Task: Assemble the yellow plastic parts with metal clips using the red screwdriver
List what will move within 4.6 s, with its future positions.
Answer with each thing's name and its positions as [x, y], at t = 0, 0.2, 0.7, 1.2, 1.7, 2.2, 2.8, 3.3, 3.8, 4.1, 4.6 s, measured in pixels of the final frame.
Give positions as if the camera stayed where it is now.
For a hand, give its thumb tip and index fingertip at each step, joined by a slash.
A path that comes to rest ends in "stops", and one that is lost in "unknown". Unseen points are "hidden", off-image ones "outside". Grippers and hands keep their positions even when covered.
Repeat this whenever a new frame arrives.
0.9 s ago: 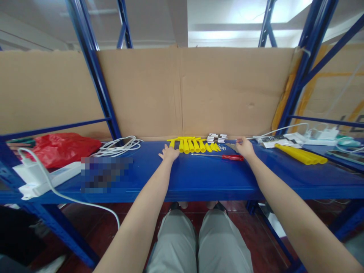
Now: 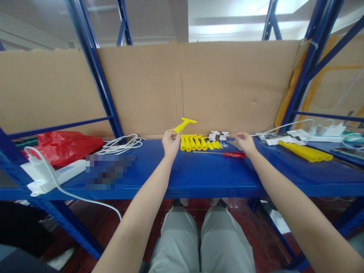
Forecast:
yellow T-shaped scraper handle: [181, 127] [197, 133] [207, 144] [199, 151] [191, 154] [188, 155] stops
flat metal blade: hidden hidden hidden hidden hidden [234, 145] [231, 137] [200, 142] [201, 141] [202, 141] [203, 144]
left hand: [177, 133]/[178, 136] [190, 138]/[188, 141] [201, 149]/[198, 142] [203, 155]/[206, 147] [202, 154]/[203, 147] [201, 153]/[200, 149] [201, 153]/[200, 149] [199, 151]/[199, 146] [196, 148]/[196, 141] [196, 149]/[196, 141] [199, 151]/[203, 146]
right hand: [235, 137]/[235, 136] [232, 134]/[231, 135] [224, 143]/[224, 138] [212, 150]/[210, 144] [225, 141]/[222, 139] [236, 147]/[242, 147] [231, 138]/[232, 142] [205, 144]/[207, 147] [205, 148]/[207, 150] [206, 149]/[208, 150] [206, 152]/[207, 153]

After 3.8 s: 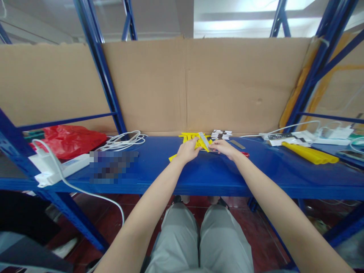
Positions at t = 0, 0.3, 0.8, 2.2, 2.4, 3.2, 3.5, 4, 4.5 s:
flat metal blade: [204, 140] [205, 140] [206, 142] [207, 144] [206, 144] [210, 150] stops
left hand: [199, 147]/[199, 139] [199, 147]/[199, 139] [202, 150]/[206, 145] [200, 148]/[206, 143] [199, 147]/[204, 142] [203, 152]/[208, 148] stops
right hand: [208, 147]/[210, 148] [208, 147]/[210, 149] [208, 151]/[209, 151] [221, 143]/[219, 146] [225, 144]/[222, 145] [224, 145]/[225, 142] [224, 146]/[225, 142] [222, 146]/[225, 142] [229, 135]/[228, 135]

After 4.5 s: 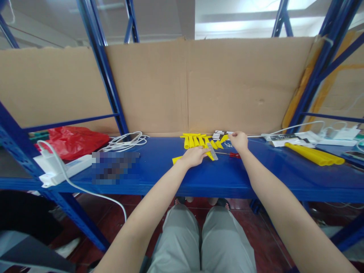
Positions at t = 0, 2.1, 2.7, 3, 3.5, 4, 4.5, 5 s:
small yellow clamp plate: [225, 139] [218, 145] [212, 151] stops
left hand: [206, 154]/[210, 149] [205, 154]/[209, 148] [205, 154]/[207, 141] [206, 155]/[209, 141] [206, 154]/[210, 150] stops
right hand: [231, 136]/[230, 136] [213, 139]/[213, 140] [211, 144]/[211, 144] [210, 145]/[211, 146] [210, 146]/[212, 147] stops

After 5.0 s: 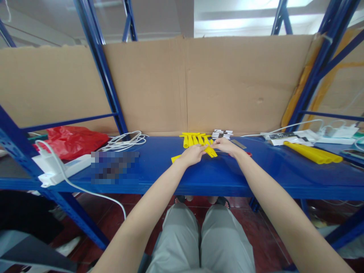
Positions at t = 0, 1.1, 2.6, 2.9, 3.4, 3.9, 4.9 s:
yellow T-shaped scraper handle: [191, 155] [191, 155] [191, 156] [191, 157] [192, 156] [192, 154] [186, 143]
flat metal blade: hidden hidden [214, 153] [214, 153] [215, 150] [214, 146] [187, 117]
small yellow clamp plate: [211, 151] [210, 150] [211, 153] [211, 153] [212, 151] [211, 147] [187, 122]
left hand: [204, 152]/[208, 147] [204, 151]/[208, 147] [205, 154]/[208, 149] [205, 154]/[209, 148] [206, 153]/[209, 146] [206, 149]/[209, 141] [190, 124]/[191, 125]
right hand: [210, 147]/[212, 148] [207, 151]/[212, 150] [231, 147]/[227, 145] [231, 147]/[226, 146] [230, 147]/[229, 146] [228, 148]/[229, 144] [223, 142]/[221, 143]

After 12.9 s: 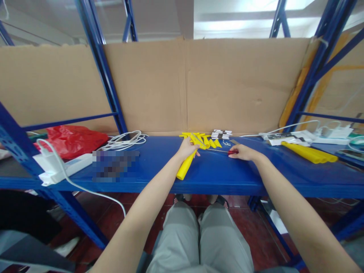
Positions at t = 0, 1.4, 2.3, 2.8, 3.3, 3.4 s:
small yellow clamp plate: [196, 141] [190, 143] stops
left hand: [199, 147]/[200, 141] [192, 149]/[193, 142] [193, 149]/[193, 144] [191, 150]/[193, 143] stops
right hand: [228, 156]/[229, 155] [229, 155]/[231, 153] [230, 154]/[231, 154] [229, 150]/[227, 150] [225, 149]/[228, 151] [224, 150]/[228, 151]

